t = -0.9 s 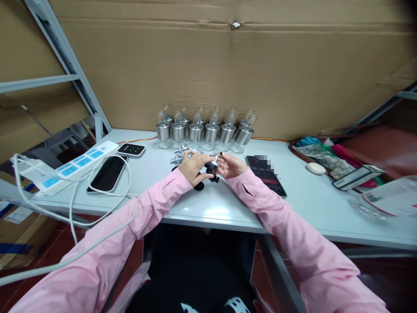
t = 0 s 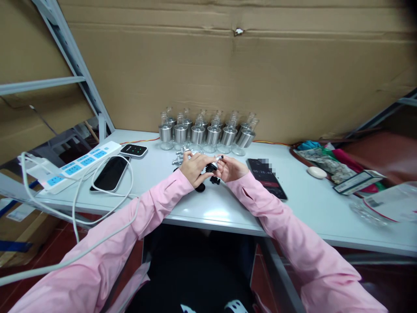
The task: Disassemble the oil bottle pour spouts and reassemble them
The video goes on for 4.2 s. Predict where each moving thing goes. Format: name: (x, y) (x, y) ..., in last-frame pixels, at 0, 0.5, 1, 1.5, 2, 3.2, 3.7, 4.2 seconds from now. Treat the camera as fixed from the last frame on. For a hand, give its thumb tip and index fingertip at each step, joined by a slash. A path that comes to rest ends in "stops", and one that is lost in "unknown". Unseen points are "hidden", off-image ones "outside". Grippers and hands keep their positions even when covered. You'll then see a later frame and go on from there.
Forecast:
silver pour spout with black stopper: (212, 167) (211, 164) (209, 165) (208, 167) (208, 171) (211, 159) (201, 162) (200, 164)
left hand: (215, 174)/(215, 161) (214, 171)/(214, 158) (207, 172)/(204, 166) (206, 175)/(200, 173) (206, 179)/(200, 177) (209, 167)/(208, 160) (199, 170)/(204, 152) (197, 171)/(207, 150)
right hand: (220, 155)/(217, 156) (214, 164)/(216, 159) (210, 174)/(212, 162) (212, 175)/(207, 163) (212, 179)/(211, 171) (219, 161)/(215, 159) (227, 168)/(227, 168) (224, 167)/(225, 168)

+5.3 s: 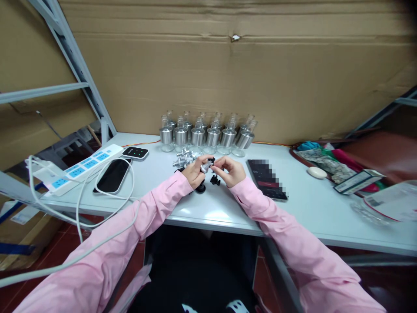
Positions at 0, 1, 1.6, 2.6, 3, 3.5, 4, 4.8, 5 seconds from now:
right hand: (211, 168)/(216, 170) (211, 168)/(218, 169) (212, 167)/(218, 169) (213, 166)/(218, 168) (211, 168)/(217, 170) (217, 165)/(212, 163) (217, 168)/(209, 167) stops

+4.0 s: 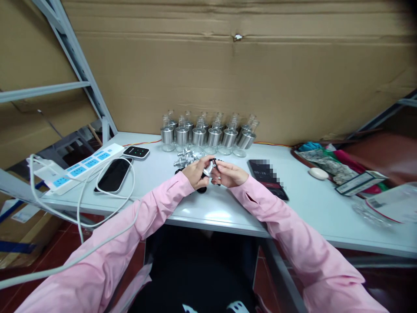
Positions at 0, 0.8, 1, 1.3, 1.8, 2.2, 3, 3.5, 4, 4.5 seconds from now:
left hand: (205, 177)/(214, 157) (205, 177)/(215, 157) (206, 177)/(215, 157) (205, 177)/(215, 155) (205, 177)/(216, 156) (205, 177)/(216, 157) (204, 178)/(216, 161) (204, 179)/(217, 161) (204, 178)/(218, 159) (208, 180)/(223, 159)
right hand: (219, 168)/(211, 167) (218, 169)/(210, 165) (219, 169)/(210, 165) (220, 169)/(211, 165) (219, 169)/(210, 165) (221, 171)/(211, 167) (219, 173)/(211, 167) (218, 173)/(212, 167) (217, 173)/(212, 167) (212, 175)/(214, 169)

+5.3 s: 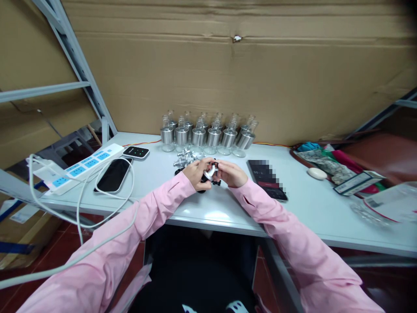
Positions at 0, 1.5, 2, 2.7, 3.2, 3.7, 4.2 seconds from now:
silver pour spout with black stopper: (210, 172) (261, 126) (259, 135) (268, 172) (246, 177) (247, 154) (233, 155)
black spout lever cap: (216, 164) (261, 123) (260, 133) hidden hidden (262, 142) (245, 145)
glass oil bottle with steel sleeve: (245, 141) (245, 141) (244, 146) (242, 180) (220, 189) (216, 187) (216, 187)
left hand: (206, 181)/(215, 161) (210, 176)/(218, 170) (210, 176)/(218, 171) (219, 191)/(221, 174) (224, 208)/(224, 178) (218, 201)/(218, 180) (217, 200)/(217, 181)
right hand: (217, 166)/(211, 166) (252, 128)/(254, 126) (250, 134)/(251, 132) (253, 166)/(253, 163) (231, 178)/(225, 172) (247, 138)/(246, 138) (231, 141)/(239, 142)

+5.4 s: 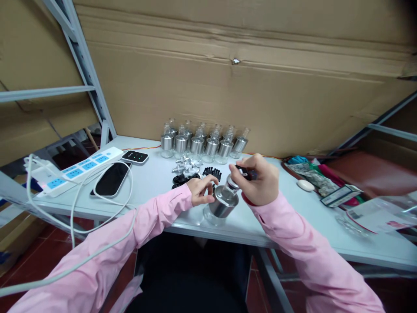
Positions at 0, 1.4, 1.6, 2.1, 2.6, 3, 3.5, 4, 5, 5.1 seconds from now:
silver pour spout with black stopper: (235, 180) (251, 133) stops
black spout lever cap: (247, 172) (255, 127) stops
glass oil bottle with steel sleeve: (223, 202) (240, 150) stops
left hand: (217, 201)/(218, 187) (211, 184)/(211, 185) (204, 172)/(193, 181) (201, 166)/(190, 174) (201, 178)/(192, 188) (203, 184)/(195, 194) (199, 181)/(192, 190) (198, 182)/(190, 189) stops
right hand: (231, 167)/(240, 172) (247, 147)/(249, 137) (244, 150)/(244, 145) (211, 173)/(208, 173) (206, 179)/(206, 178) (204, 177)/(206, 178) (206, 173)/(207, 175) (220, 174)/(216, 178) (223, 195)/(219, 183) (224, 197)/(219, 184)

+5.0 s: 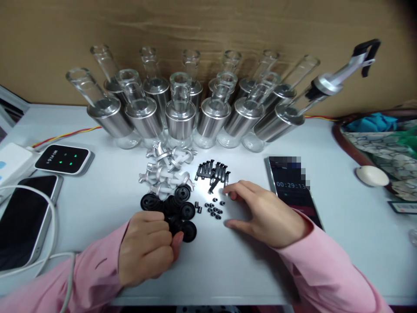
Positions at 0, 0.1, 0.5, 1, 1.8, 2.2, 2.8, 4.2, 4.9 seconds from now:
small black plug: (199, 210) (199, 210) (199, 210) (202, 208) (225, 195) hidden hidden hidden hidden
right hand: (228, 218)/(223, 195) (229, 218)/(223, 195) (224, 216)/(219, 197) (202, 206)/(202, 199) (230, 196)/(221, 195) (211, 201)/(207, 193) (208, 207)/(204, 199) (213, 203)/(210, 204) (239, 200)/(236, 203)

